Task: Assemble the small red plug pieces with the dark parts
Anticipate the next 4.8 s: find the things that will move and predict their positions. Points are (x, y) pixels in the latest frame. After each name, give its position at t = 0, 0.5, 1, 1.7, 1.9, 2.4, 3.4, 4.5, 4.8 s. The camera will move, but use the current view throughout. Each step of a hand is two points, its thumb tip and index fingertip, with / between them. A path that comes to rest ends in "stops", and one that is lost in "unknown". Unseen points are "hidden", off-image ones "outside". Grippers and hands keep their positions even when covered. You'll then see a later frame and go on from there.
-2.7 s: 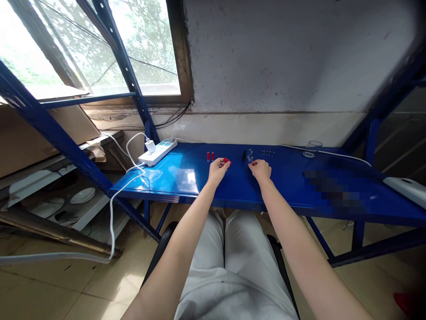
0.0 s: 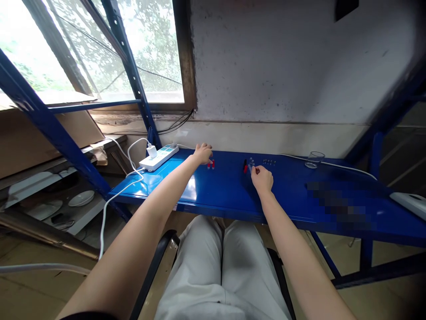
dark pen-like piece with red end: (214, 164) (214, 164) (217, 163) (220, 162) (222, 164) (229, 172) (226, 170) (226, 172) (230, 174)
small clear cap: (214, 168) hidden hidden (225, 167) (229, 165) (235, 172) (233, 173) (251, 175) (251, 174)
left hand: (212, 164)/(213, 159) (214, 164)/(215, 163) (217, 170)/(222, 170) (225, 163)/(223, 162) (224, 162)/(220, 163) (231, 172)/(227, 170) (227, 169)/(226, 168) (228, 169)/(226, 169) (232, 171)/(230, 170)
right hand: (254, 168)/(252, 171) (251, 166)/(249, 171) (250, 166)/(249, 173) (245, 168)/(244, 174) (240, 170)/(239, 174) (236, 171)/(235, 177) (233, 174)/(231, 173) (250, 176)/(251, 178) (251, 175)/(252, 178)

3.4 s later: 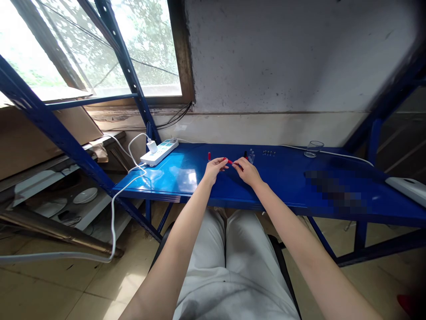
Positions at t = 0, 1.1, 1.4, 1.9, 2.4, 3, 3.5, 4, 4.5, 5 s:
dark pen-like piece with red end: (227, 162) (228, 163) (231, 165) (244, 163) stops
dark pen-like piece with red end: (209, 156) (209, 156) (209, 156) (209, 156) (209, 156) (209, 156) (213, 156) (217, 157) (221, 158) (228, 163)
small clear cap: (234, 164) (251, 166) (252, 165) (252, 165) (253, 165) (252, 164) hidden hidden hidden (253, 163)
small clear cap: (209, 160) (209, 160) (209, 160) (209, 160) (209, 160) (209, 160) (215, 160) (220, 159) (226, 158) (235, 165)
left hand: (228, 160)/(227, 159) (229, 160)/(227, 161) (233, 162)/(231, 162) (247, 163)/(246, 162) (247, 166)/(244, 166) (246, 165)/(241, 163) (212, 149)/(213, 142) (210, 157)/(212, 154) (217, 155)/(222, 155) (226, 159)/(229, 161)
right hand: (234, 165)/(232, 165) (251, 167)/(252, 169) (251, 166)/(253, 169) (252, 166)/(253, 168) (253, 167)/(254, 168) (253, 166)/(253, 167) (256, 161)/(258, 157) (257, 160)/(257, 157) (253, 160)/(252, 158) (235, 167)/(234, 168)

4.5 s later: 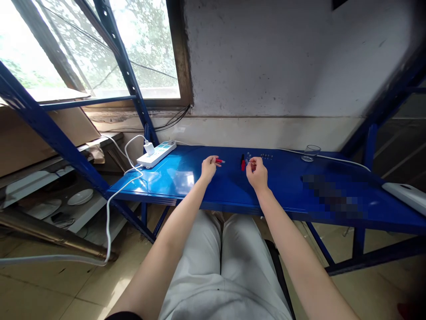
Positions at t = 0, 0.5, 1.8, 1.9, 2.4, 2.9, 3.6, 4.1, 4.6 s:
dark pen-like piece with red end: (218, 161) (224, 167) (225, 168) (223, 166) (217, 163) (242, 169) stops
small clear cap: (223, 162) (231, 168) (231, 171) (230, 170) (230, 166) (256, 164) (251, 172) stops
left hand: (214, 158)/(218, 158) (222, 163)/(226, 164) (225, 164)/(226, 165) (227, 167)/(227, 165) (224, 164)/(222, 163) (248, 169)/(247, 170) (246, 174)/(244, 175) (246, 174)/(242, 169) (240, 170)/(243, 170)
right hand: (250, 164)/(249, 161) (231, 170)/(231, 171) (231, 173)/(229, 169) (232, 173)/(228, 169) (234, 171)/(233, 171) (254, 169)/(254, 170) (251, 172)/(251, 175) stops

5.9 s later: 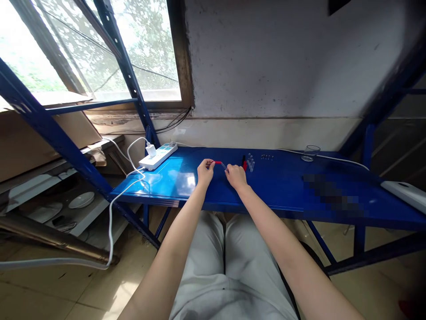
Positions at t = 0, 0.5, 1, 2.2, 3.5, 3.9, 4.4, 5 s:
small clear cap: (224, 166) (226, 170) (225, 170) hidden (212, 167) stops
left hand: (214, 162)/(214, 163) (220, 165)/(222, 162) (220, 163)/(219, 163) (213, 167)/(212, 169) (243, 169)/(243, 169) (237, 166)/(236, 165) stops
right hand: (227, 170)/(227, 171) (226, 170)/(227, 171) (223, 170)/(224, 171) (227, 165)/(225, 164) (253, 171)/(255, 171) (251, 170)/(253, 171) (250, 170)/(251, 172) (249, 172)/(249, 173)

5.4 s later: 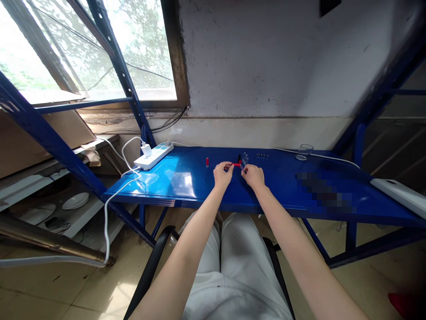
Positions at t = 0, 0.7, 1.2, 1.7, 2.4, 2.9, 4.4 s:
dark pen-like piece with red end: (234, 165) (238, 168) (239, 170) (220, 158) (212, 160) stops
small clear cap: (243, 167) (243, 170) (231, 167) (220, 163) (211, 166) stops
left hand: (232, 166)/(232, 164) (239, 170)/(240, 164) (237, 169)/(240, 169) (219, 155)/(221, 158) (210, 158)/(212, 159) (210, 158)/(212, 159) (239, 168)/(243, 160)

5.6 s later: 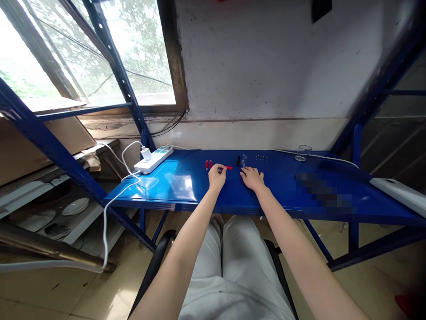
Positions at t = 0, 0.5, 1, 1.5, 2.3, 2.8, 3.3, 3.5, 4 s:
dark pen-like piece with red end: (226, 168) (224, 167) (226, 165) (232, 166) (230, 168) (225, 158) (215, 163) stops
small clear cap: (243, 165) (236, 166) (237, 166) (238, 168) (237, 170) (228, 163) (215, 168) stops
left hand: (225, 168)/(225, 169) (223, 167)/(223, 167) (222, 166)/(222, 165) (232, 172)/(231, 163) (229, 167)/(229, 166) (225, 157)/(226, 157) (215, 161)/(216, 162) stops

